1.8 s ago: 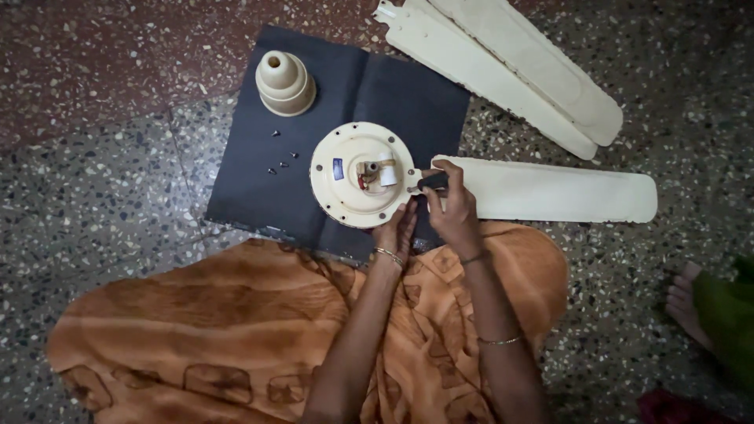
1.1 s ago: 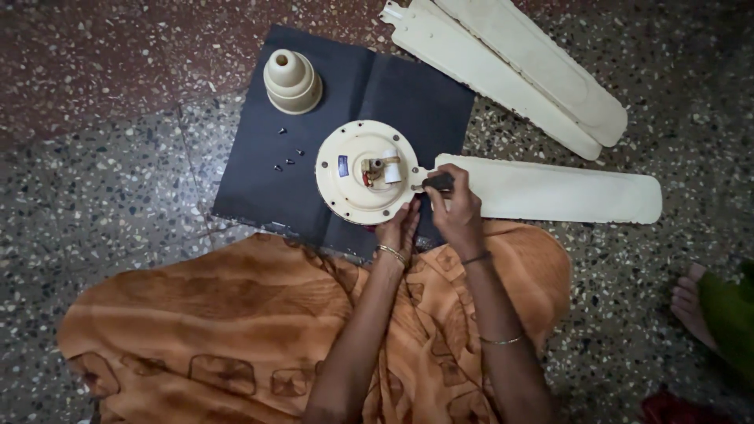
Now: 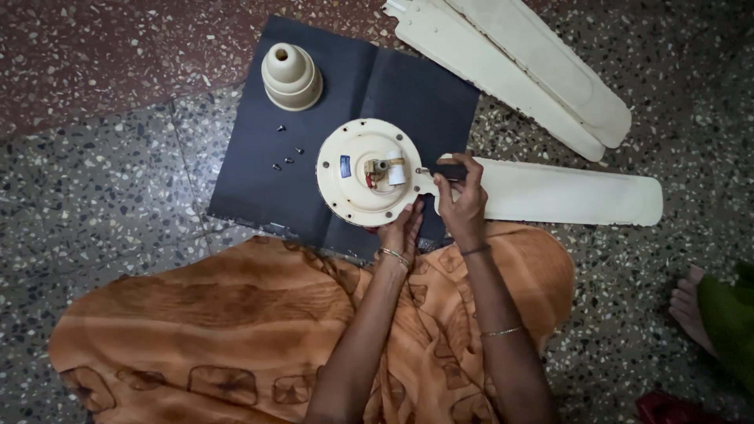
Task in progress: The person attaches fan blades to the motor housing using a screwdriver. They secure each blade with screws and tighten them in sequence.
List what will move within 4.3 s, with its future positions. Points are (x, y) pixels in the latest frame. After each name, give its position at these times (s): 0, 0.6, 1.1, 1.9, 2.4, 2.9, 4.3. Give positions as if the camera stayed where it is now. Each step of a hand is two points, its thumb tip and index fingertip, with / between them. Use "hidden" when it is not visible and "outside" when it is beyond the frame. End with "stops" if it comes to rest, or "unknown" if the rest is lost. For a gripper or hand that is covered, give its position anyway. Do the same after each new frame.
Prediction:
right hand: (438, 175)/(457, 154) (441, 170)/(452, 147) (435, 166)/(456, 148) (433, 168)/(459, 153) (450, 175)/(478, 145) (443, 176)/(468, 146) (432, 182)/(457, 171)

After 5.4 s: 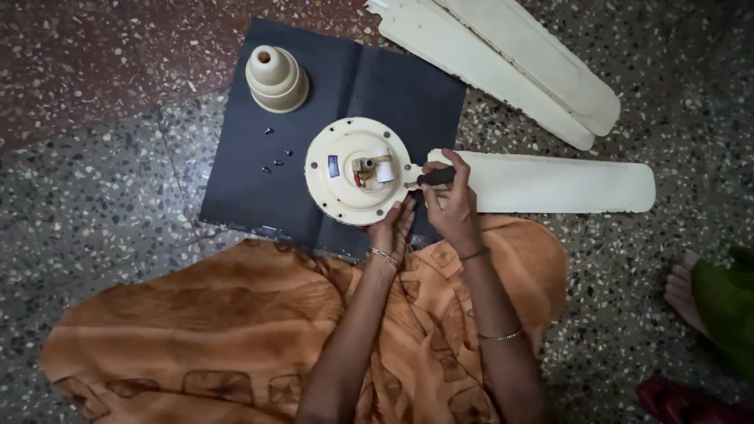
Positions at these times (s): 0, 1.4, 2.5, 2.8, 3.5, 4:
left hand: (397, 205)/(398, 194) (399, 204)/(401, 196) (396, 208)/(397, 199) (388, 214)/(382, 209) (391, 213)/(379, 202) (391, 212)/(379, 201)
right hand: (425, 185)/(444, 151) (429, 166)/(457, 149) (422, 166)/(451, 147) (432, 172)/(447, 143) stops

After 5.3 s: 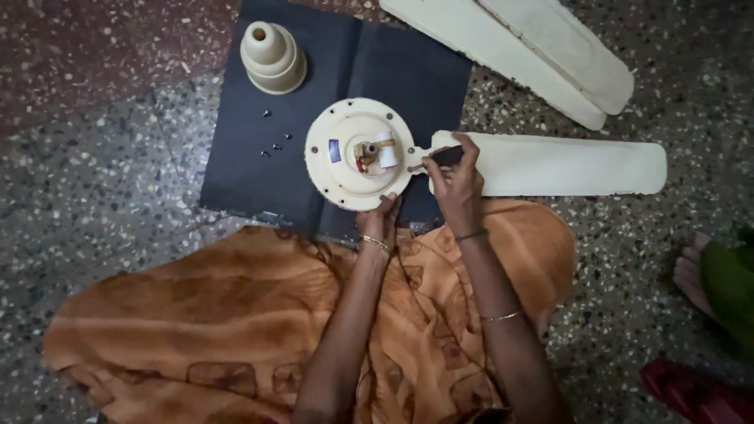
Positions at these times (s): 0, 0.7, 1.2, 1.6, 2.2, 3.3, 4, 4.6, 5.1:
right hand: (427, 160)/(455, 134) (427, 171)/(449, 156) (432, 172)/(446, 157) (431, 166)/(455, 149) (427, 174)/(438, 159) (440, 159)/(459, 141) (438, 159)/(454, 137) (424, 149)/(451, 136) (433, 157)/(446, 143)

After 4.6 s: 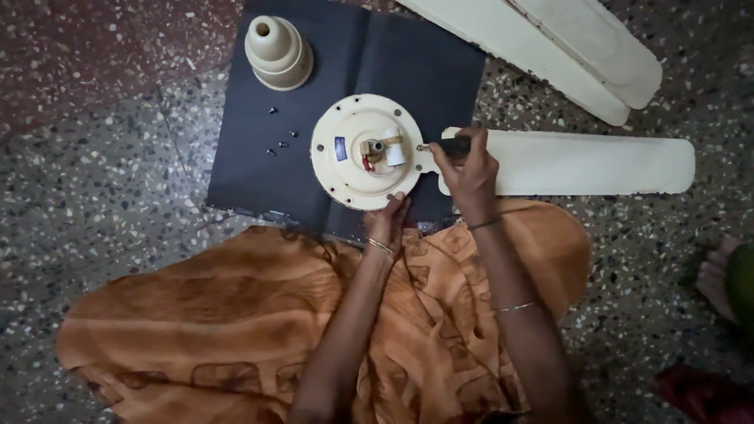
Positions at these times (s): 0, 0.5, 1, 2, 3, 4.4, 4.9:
black-handled screwdriver: (449, 146) (446, 148) (450, 151) (463, 152) (452, 156) (449, 160) (442, 163)
right hand: (432, 145)/(460, 131) (441, 153)/(455, 138) (442, 153)/(460, 140) (453, 152)/(481, 130) (442, 157)/(466, 134) (440, 161)/(457, 152) (433, 168)/(446, 142)

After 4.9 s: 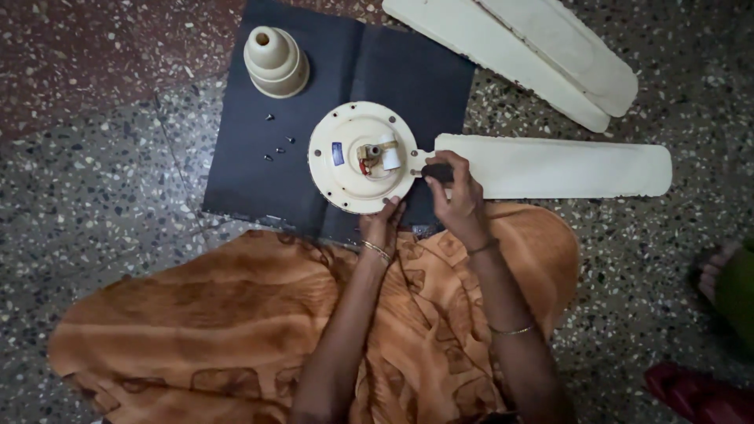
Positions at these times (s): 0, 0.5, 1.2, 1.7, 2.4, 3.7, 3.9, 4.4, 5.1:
black-handled screwdriver: (437, 172) (434, 174) (438, 171) (438, 169) (443, 173) (438, 157) (441, 159) (441, 162) (562, 183)
right hand: (429, 177)/(441, 151) (428, 178)/(437, 163) (431, 176)/(443, 157) (423, 173)/(449, 156) (432, 174)/(457, 160) (430, 161)/(445, 146) (428, 157)/(452, 148) (433, 167)/(450, 152) (588, 195)/(597, 183)

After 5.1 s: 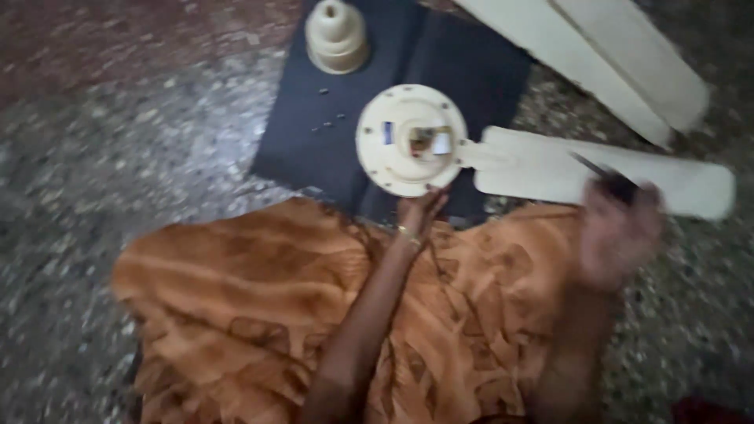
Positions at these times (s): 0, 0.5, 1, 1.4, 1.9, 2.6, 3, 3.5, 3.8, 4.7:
black-handled screwdriver: (610, 180) (572, 351) (582, 409) (581, 400) (576, 402) (602, 384) (645, 363) (585, 198) (514, 151) (523, 138)
left hand: (435, 190)/(434, 179) (402, 156)/(402, 151) (437, 179)/(437, 167) (440, 179)/(440, 166) (436, 182)/(439, 175) (438, 191)/(446, 186) (449, 194)/(455, 189) (391, 177)/(399, 172) (399, 172)/(409, 168) (408, 177)/(416, 173)
right hand: (637, 194)/(648, 184) (555, 346)/(553, 339) (562, 411)/(560, 398) (558, 401)/(555, 389) (560, 405)/(562, 407) (585, 386)/(592, 376) (624, 359)/(640, 358) (566, 196)/(584, 195) (515, 155)/(513, 143) (501, 137)/(517, 121)

